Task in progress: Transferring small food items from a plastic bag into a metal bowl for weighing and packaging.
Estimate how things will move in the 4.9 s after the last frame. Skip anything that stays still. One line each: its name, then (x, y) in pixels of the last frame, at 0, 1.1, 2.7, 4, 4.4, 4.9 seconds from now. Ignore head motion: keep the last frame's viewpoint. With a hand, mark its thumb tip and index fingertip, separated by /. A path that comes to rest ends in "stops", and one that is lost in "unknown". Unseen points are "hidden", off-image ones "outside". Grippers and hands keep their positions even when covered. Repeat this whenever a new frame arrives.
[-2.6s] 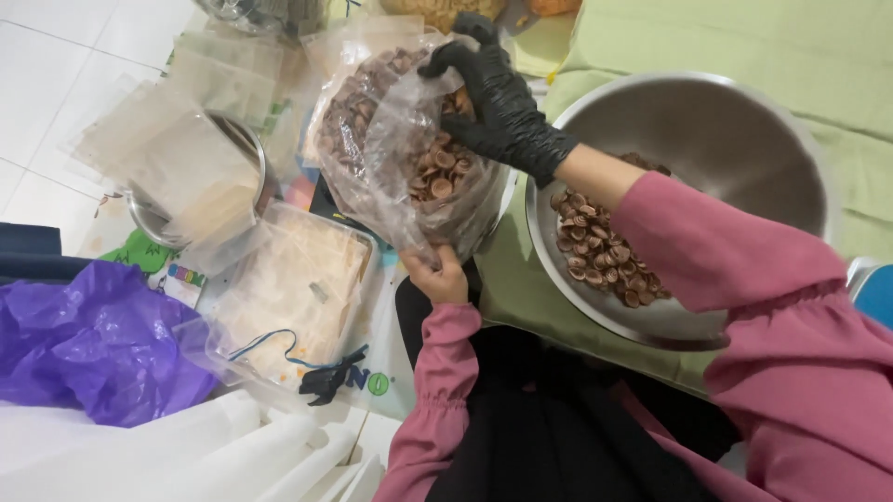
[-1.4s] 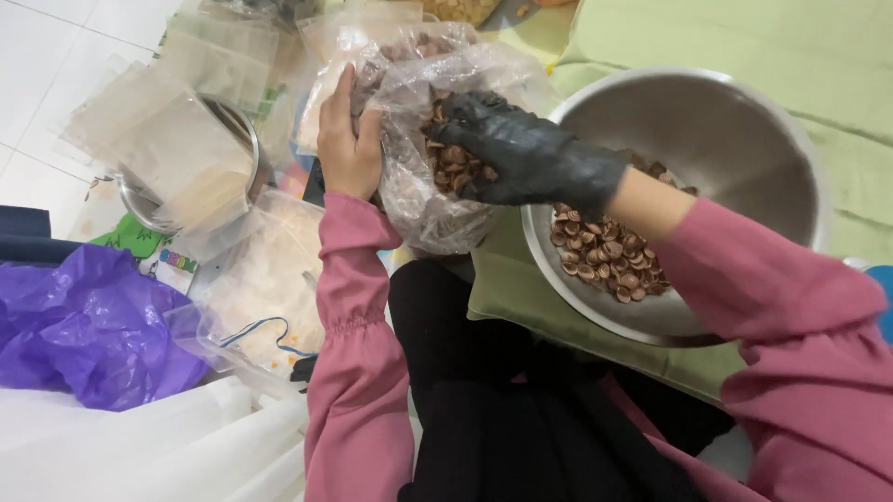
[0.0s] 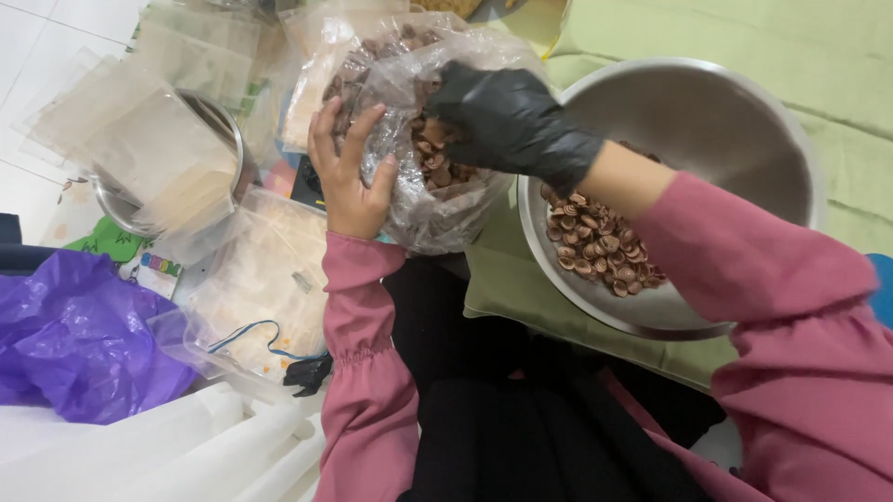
left hand: (388, 157)/(381, 112) (382, 149)/(375, 107) (383, 149)/(376, 106) (385, 150)/(376, 109) (377, 145)/(372, 108) (370, 147)/(369, 110)
right hand: (443, 133)/(436, 127) (477, 140)/(470, 123) (432, 136)/(415, 114) (633, 207)/(604, 177) (488, 146)/(473, 135) (429, 184)/(406, 121)

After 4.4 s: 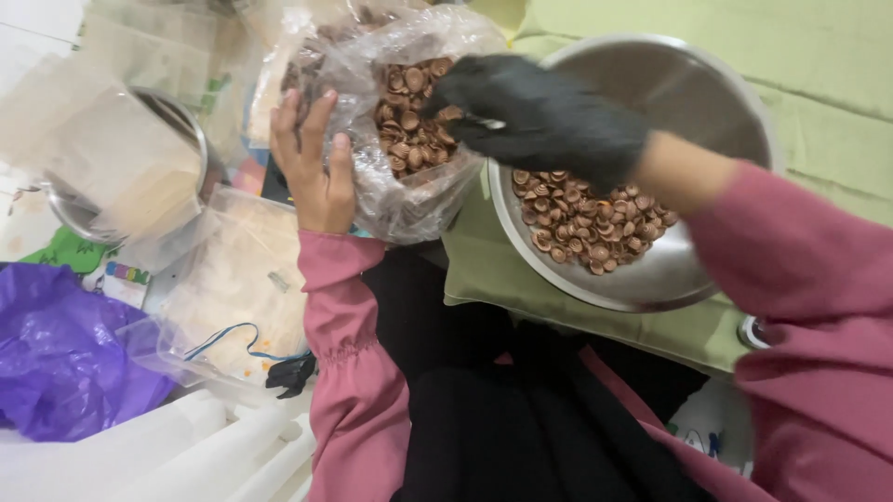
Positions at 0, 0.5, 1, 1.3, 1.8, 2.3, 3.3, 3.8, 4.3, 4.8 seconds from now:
handful of brown snacks: hidden hidden (406, 122) (401, 100) (599, 120) hidden hidden hidden hidden hidden
handful of brown snacks: hidden hidden hidden hidden hidden hidden hidden hidden (403, 108) (565, 100)
right hand: (450, 129)/(435, 118) (397, 173)/(370, 109) (396, 123)/(389, 103) (405, 72)/(413, 68) (575, 126)/(572, 121) (495, 126)/(473, 108) (428, 170)/(390, 106) (424, 148)/(394, 130) (389, 140)/(384, 113) (537, 132)/(539, 111)

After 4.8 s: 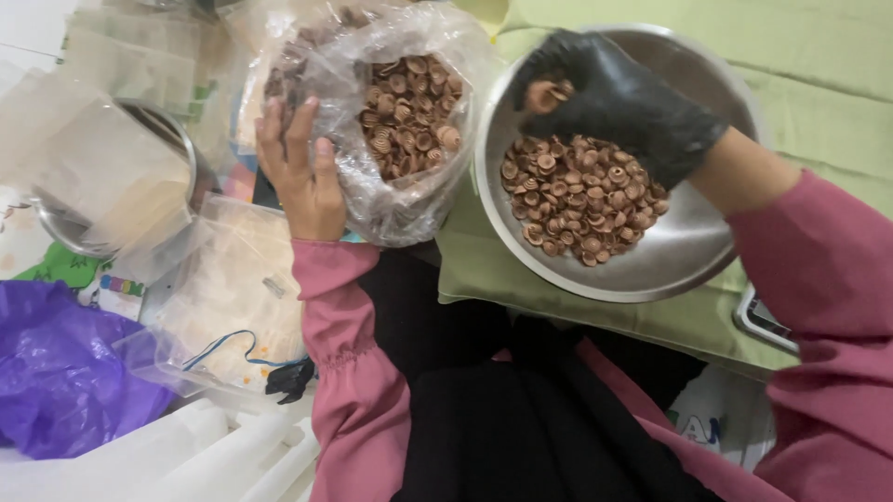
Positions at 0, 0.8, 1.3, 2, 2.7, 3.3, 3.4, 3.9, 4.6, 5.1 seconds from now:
handful of brown snacks: hidden hidden hidden (399, 119) (573, 130) hidden hidden hidden hidden hidden
right hand: (520, 128)/(521, 107) (477, 114)/(472, 113) (397, 116)/(394, 111) (410, 133)/(392, 112) (558, 136)/(551, 136) (405, 136)/(406, 115) (390, 134)/(391, 109) (359, 146)/(380, 93) (380, 168)/(366, 89) (379, 168)/(375, 125)

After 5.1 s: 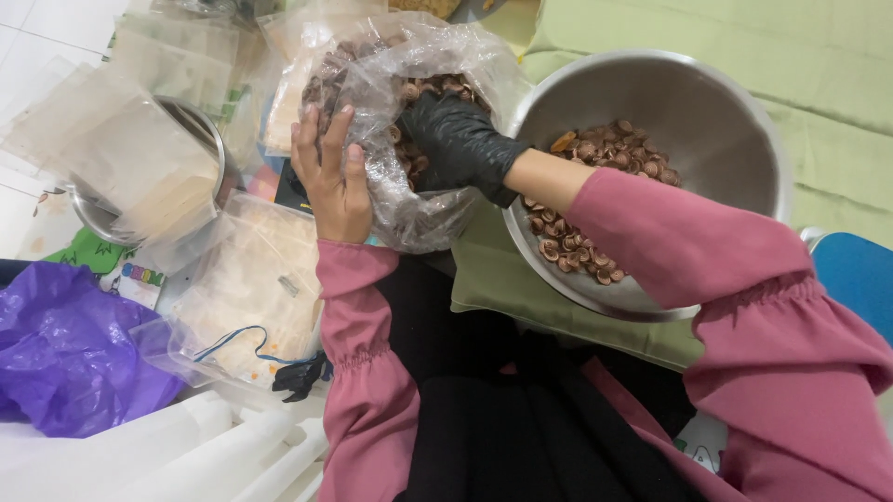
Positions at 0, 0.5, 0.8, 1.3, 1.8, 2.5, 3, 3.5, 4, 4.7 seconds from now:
handful of brown snacks: hidden (413, 160) (416, 134) (535, 137) (590, 143) hidden hidden hidden hidden hidden
handful of brown snacks: hidden hidden hidden hidden hidden hidden (423, 140) (423, 116) (595, 144) hidden
left hand: (351, 147)/(349, 111) (354, 147)/(349, 110) (352, 149)/(350, 112) (354, 148)/(352, 112) (353, 148)/(351, 112) (348, 149)/(346, 112) (355, 148)/(352, 111) (350, 151)/(347, 113) (351, 149)/(348, 113) (415, 172)/(294, 114)
right hand: (406, 175)/(406, 133) (407, 179)/(399, 139) (397, 102)/(404, 81) (534, 123)/(545, 136) (556, 153)/(565, 133) (408, 182)/(382, 104) (410, 145)/(395, 91) (436, 131)/(405, 98) (595, 149)/(586, 139) (432, 168)/(423, 155)

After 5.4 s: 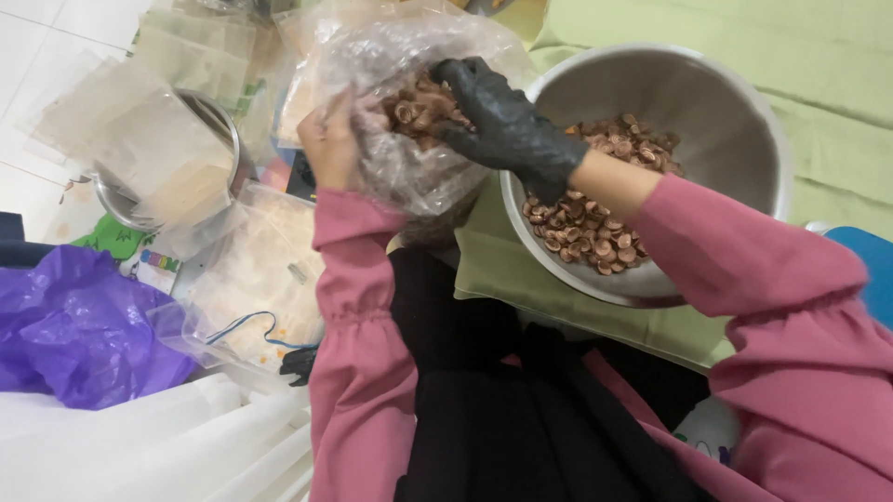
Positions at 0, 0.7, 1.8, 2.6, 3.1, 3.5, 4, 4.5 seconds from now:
clear plastic bag of brown snacks: (421, 119) (410, 133) (411, 133) (412, 122) (411, 126) (409, 119) stops
left hand: (357, 83)/(364, 117) (326, 145)/(324, 116) (413, 204)/(342, 109) (425, 198)/(344, 110) (412, 207)/(344, 114) (410, 207)/(350, 113) stops
right hand: (434, 139)/(429, 80) (398, 152)/(365, 136) (388, 96)/(414, 101) (580, 190)/(563, 122) (409, 155)/(388, 106) (401, 163)/(402, 144) (407, 157)/(398, 107) (462, 97)/(427, 99)

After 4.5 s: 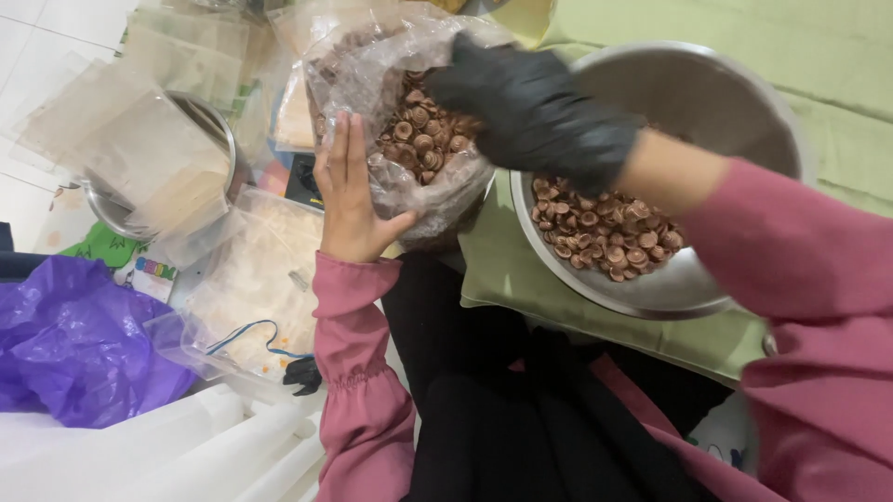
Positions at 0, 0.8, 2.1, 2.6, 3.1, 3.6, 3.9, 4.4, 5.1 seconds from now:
handful of brown snacks: hidden hidden hidden (413, 132) (551, 116) (605, 147) hidden hidden hidden
left hand: (423, 214)/(357, 121) (425, 210)/(357, 121) (422, 210)/(349, 120) (420, 209)/(353, 119) (430, 204)/(354, 122) (431, 204)/(353, 121) (430, 209)/(359, 113) (373, 100)/(297, 51) (301, 129)/(308, 118)
right hand: (477, 101)/(440, 103) (607, 209)/(572, 166) (421, 166)/(403, 143) (417, 171)/(428, 126) (541, 133)/(541, 120) (585, 162)/(576, 134) (468, 112)/(465, 114) (442, 144)/(456, 132) (395, 109)/(378, 63)

